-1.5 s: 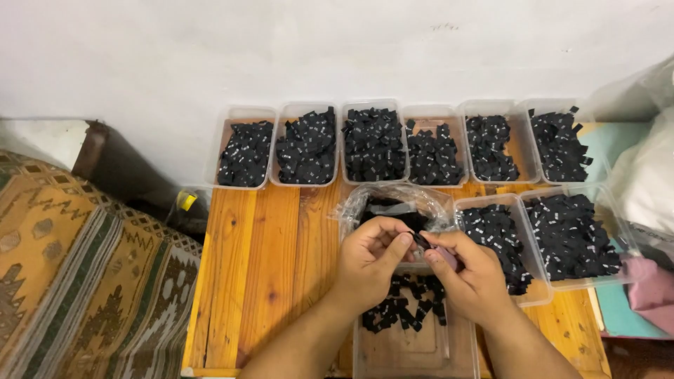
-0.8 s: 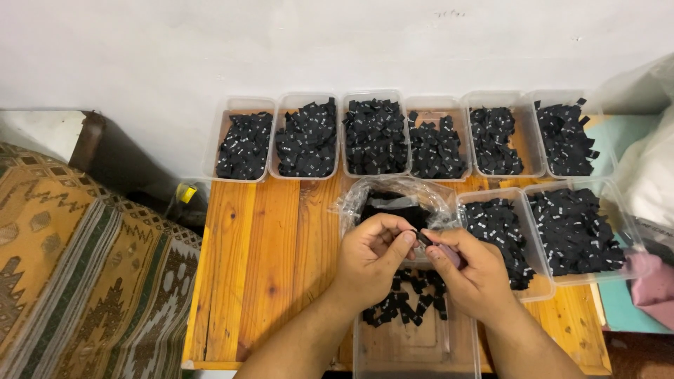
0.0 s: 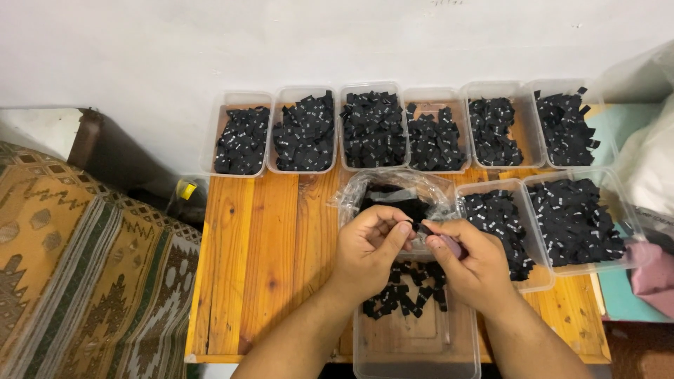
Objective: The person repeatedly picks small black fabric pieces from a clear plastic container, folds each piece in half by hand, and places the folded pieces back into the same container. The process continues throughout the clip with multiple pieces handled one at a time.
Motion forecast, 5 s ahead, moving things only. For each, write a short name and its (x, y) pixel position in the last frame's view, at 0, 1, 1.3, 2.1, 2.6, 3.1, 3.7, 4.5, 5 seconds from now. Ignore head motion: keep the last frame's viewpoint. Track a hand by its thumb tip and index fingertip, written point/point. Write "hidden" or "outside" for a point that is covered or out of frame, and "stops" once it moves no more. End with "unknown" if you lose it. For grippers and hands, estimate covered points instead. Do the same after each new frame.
pink-handled tweezers: (448, 243) (448, 243) (447, 243) (449, 242) (447, 243) (447, 242) (447, 244) (466, 229) (457, 238)
small black fabric piece: (420, 227) (421, 229) (422, 229) (425, 227) (423, 229) (422, 228) (422, 229) (409, 218) (419, 223)
left hand: (408, 226)/(411, 224) (410, 226)/(413, 223) (409, 225)/(412, 222) (408, 224)/(411, 221) (412, 226)/(416, 223) (413, 226)/(416, 223) (415, 227)/(417, 225) (406, 220)/(402, 212) (408, 222)/(413, 219)
right hand: (431, 241)/(426, 224) (428, 237)/(425, 226) (426, 238)/(424, 226) (431, 236)/(427, 224) (427, 236)/(423, 225) (429, 235)/(423, 226) (426, 236)/(422, 225) (442, 229)/(445, 208) (428, 236)/(429, 218)

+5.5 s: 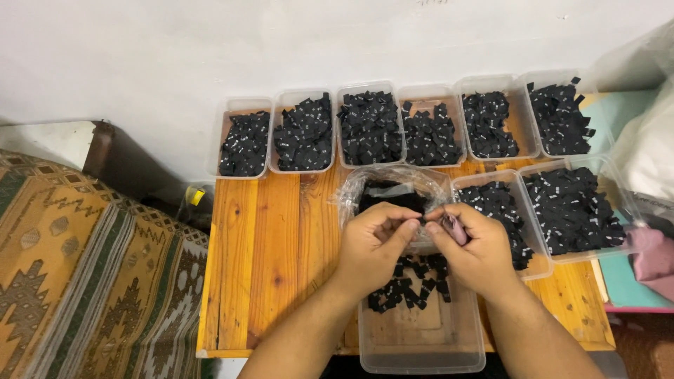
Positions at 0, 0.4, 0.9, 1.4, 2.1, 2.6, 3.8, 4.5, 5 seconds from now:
pink-handled tweezers: (455, 230) (438, 226) (433, 229) (432, 230) (433, 230) (431, 231) (561, 219) (591, 219) (453, 206)
small black fabric piece: (421, 220) (407, 215) (416, 222) (415, 222) (416, 222) (415, 224) (527, 207) hidden hidden
left hand: (414, 220)/(417, 214) (406, 218)/(408, 208) (405, 218)/(409, 216) (409, 219)/(410, 215) (406, 219)/(407, 217) (410, 221)/(412, 220) (392, 230)/(405, 248) (390, 233)/(408, 241) (421, 227)/(425, 225)
right hand: (431, 230)/(431, 219) (433, 224)/(424, 225) (425, 232)/(422, 232) (424, 233)/(421, 235) (425, 233)/(420, 236) (424, 235)/(422, 239) (529, 210)/(531, 204) (563, 202)/(555, 187) (409, 220)/(428, 185)

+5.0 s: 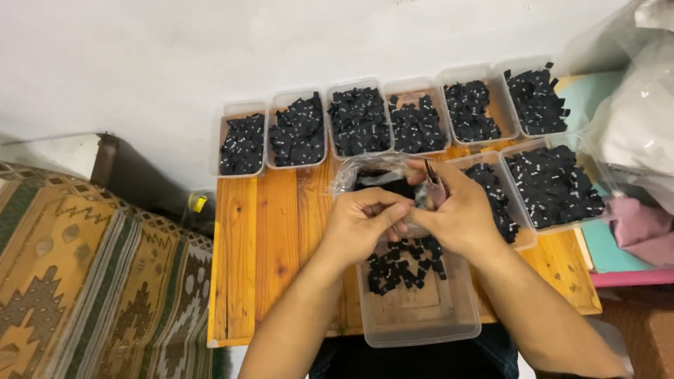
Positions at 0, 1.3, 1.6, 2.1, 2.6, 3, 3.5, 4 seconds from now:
pink-handled tweezers: (435, 186) (467, 202) (451, 203) (440, 206) (428, 196) (428, 204) (426, 206) (421, 211)
small black fabric piece: hidden hidden (403, 220) (399, 207) (394, 196) (396, 197) (397, 197) (401, 199)
left hand: (405, 207)/(408, 205) (398, 252)/(402, 253) (403, 229)/(391, 216) (404, 219)/(400, 202) (393, 199)/(392, 190) (391, 197)/(390, 189) stops
right hand: (394, 202)/(411, 169) (438, 194)/(426, 179) (419, 204)/(417, 195) (407, 205)/(407, 203) (424, 204)/(417, 174) (418, 207)/(410, 193) (414, 209)/(412, 192) (409, 211)/(407, 199)

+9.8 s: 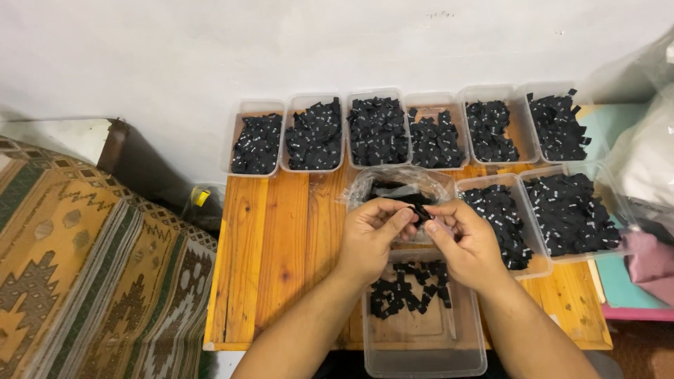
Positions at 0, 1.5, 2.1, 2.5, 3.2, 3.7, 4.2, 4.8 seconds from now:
pink-handled tweezers: (444, 226) (445, 229) (443, 231) (445, 227) (445, 224) (449, 228) (450, 227) (457, 220)
small black fabric piece: (420, 214) (420, 215) (420, 216) (411, 210) (404, 206) (413, 215) (415, 219) (422, 217)
left hand: (409, 211)/(411, 206) (414, 214)/(415, 210) (415, 216)/(417, 213) (403, 207)/(404, 204) (400, 208)/(402, 196) (405, 210)/(403, 206) (406, 210)/(407, 199) (416, 217)/(413, 211)
right hand: (429, 222)/(424, 209) (428, 223)/(425, 213) (427, 225)/(424, 215) (433, 222)/(429, 207) (437, 218)/(431, 190) (420, 231)/(423, 214) (427, 222)/(424, 218) (438, 210)/(430, 208)

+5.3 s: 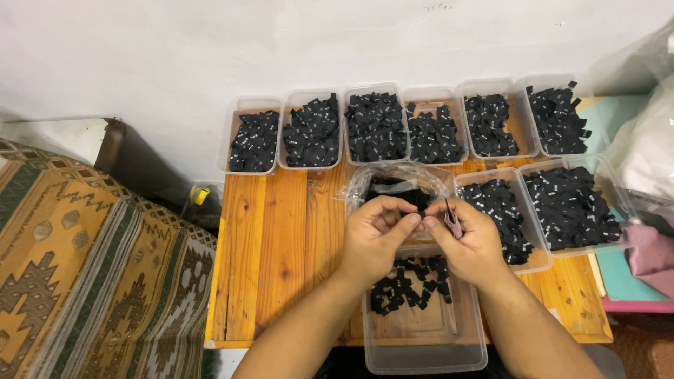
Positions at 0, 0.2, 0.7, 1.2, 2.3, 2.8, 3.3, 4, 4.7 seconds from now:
pink-handled tweezers: (452, 221) (453, 221) (438, 221) (434, 223) (434, 224) (435, 222) (435, 223) (435, 222) (449, 218)
small black fabric piece: (421, 214) (420, 212) (414, 208) (415, 212) (417, 215) (416, 215) (418, 215) (418, 216) (409, 204)
left hand: (419, 216)/(416, 206) (421, 216)/(420, 203) (405, 206)/(408, 200) (404, 207)/(408, 204) (411, 212)/(413, 208) (411, 211)/(413, 209) (413, 213)/(413, 211) (413, 214)/(415, 213) (402, 204)/(410, 197)
right hand: (424, 217)/(423, 211) (429, 218)/(427, 212) (429, 220)/(418, 208) (420, 220)/(415, 221) (424, 219)/(418, 227) (425, 218)/(419, 226) (425, 217)/(420, 226) (425, 218)/(420, 227) (428, 217)/(427, 203)

